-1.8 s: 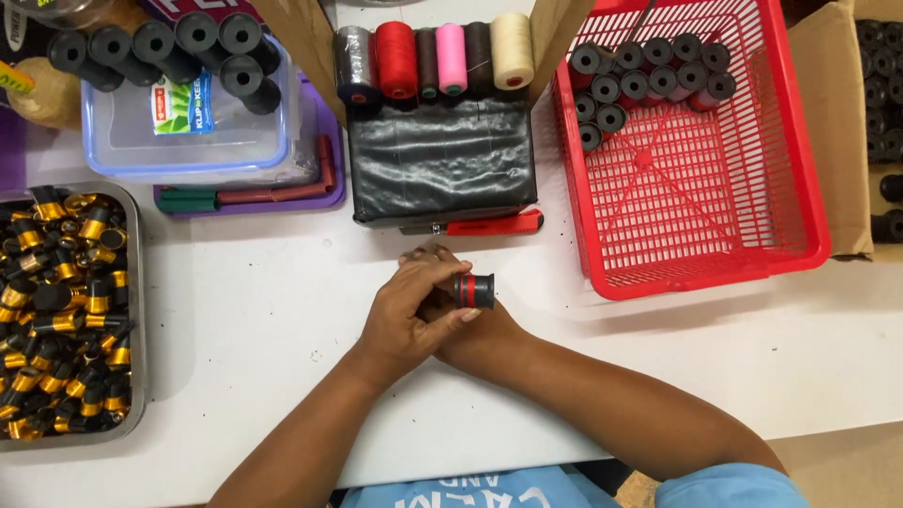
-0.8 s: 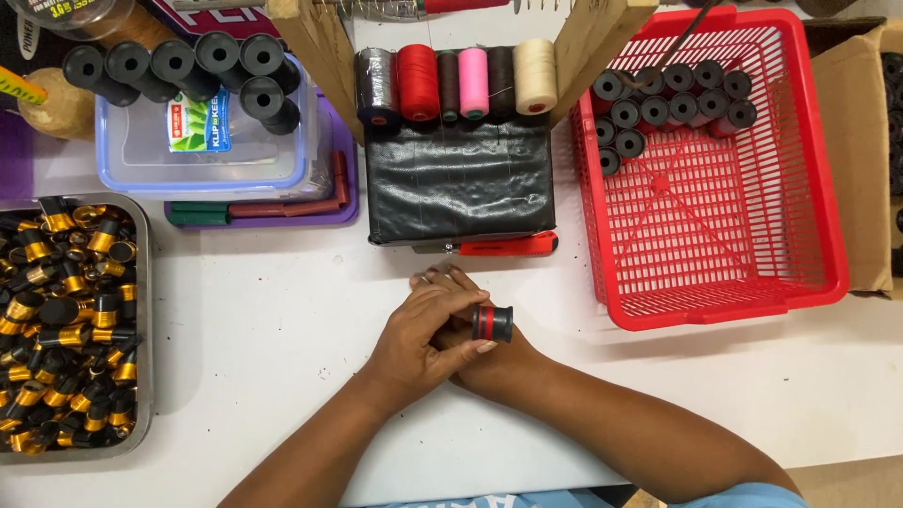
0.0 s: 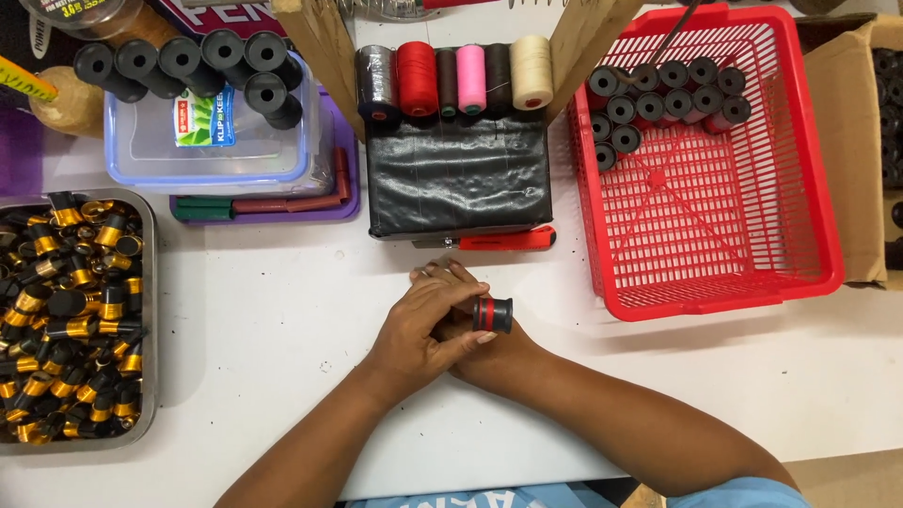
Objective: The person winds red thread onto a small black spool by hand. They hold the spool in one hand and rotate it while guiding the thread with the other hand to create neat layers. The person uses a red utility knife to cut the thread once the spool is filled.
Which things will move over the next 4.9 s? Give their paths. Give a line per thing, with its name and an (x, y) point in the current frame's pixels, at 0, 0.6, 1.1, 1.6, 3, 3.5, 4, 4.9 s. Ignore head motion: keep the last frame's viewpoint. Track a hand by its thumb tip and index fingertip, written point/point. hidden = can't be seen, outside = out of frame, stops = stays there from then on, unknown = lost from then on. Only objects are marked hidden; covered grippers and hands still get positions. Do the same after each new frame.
small black spool with red band: (492, 315) (482, 324) (480, 319) (492, 317) (499, 333) stops
left hand: (492, 334)/(487, 281) (484, 345)/(473, 292) (479, 342)/(470, 293) (487, 334)/(485, 285) (492, 354)/(491, 302) stops
right hand: (423, 302)/(425, 283) (431, 324)/(439, 295) (524, 296)/(489, 277) (537, 305)/(495, 275) (499, 291)/(487, 277) (491, 295)/(479, 283) (485, 298)/(473, 289) (488, 300)/(475, 291)

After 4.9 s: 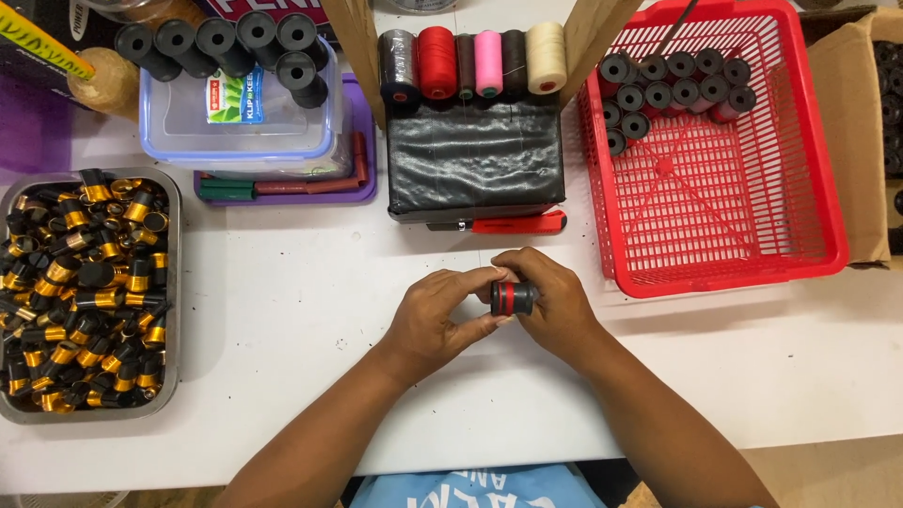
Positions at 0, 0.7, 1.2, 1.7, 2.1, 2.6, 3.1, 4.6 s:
small black spool with red band: (512, 298) (508, 287) (505, 287) (506, 289) (507, 295) (495, 310) (521, 314) (491, 304)
left hand: (508, 315)/(508, 264) (500, 306)/(500, 258) (498, 304)/(500, 258) (497, 306)/(500, 260) (490, 296)/(489, 246) (471, 272)/(476, 262) (477, 278)/(479, 252) (458, 285)/(458, 284)
right hand: (501, 272)/(489, 263) (530, 278)/(504, 261) (518, 282)/(500, 265) (514, 289)/(506, 267) (516, 301)/(511, 274) (498, 325)/(496, 292) (528, 326)/(525, 289) (496, 316)/(495, 288)

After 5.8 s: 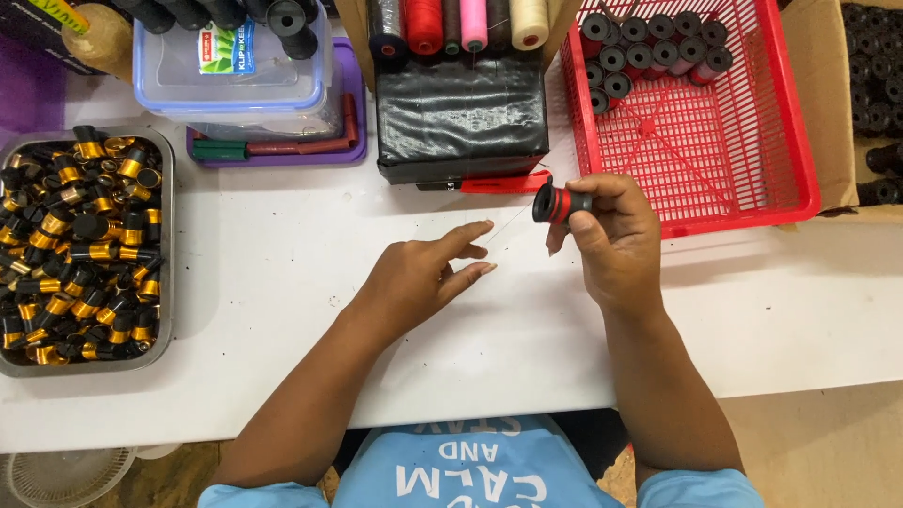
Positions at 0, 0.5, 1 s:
small black spool with red band: (562, 205) (544, 197) (483, 239)
left hand: (482, 269)/(487, 227) (488, 285)/(496, 283) (450, 246)/(445, 255)
right hand: (578, 218)/(572, 191) (557, 206)/(556, 181) (487, 253)/(487, 227)

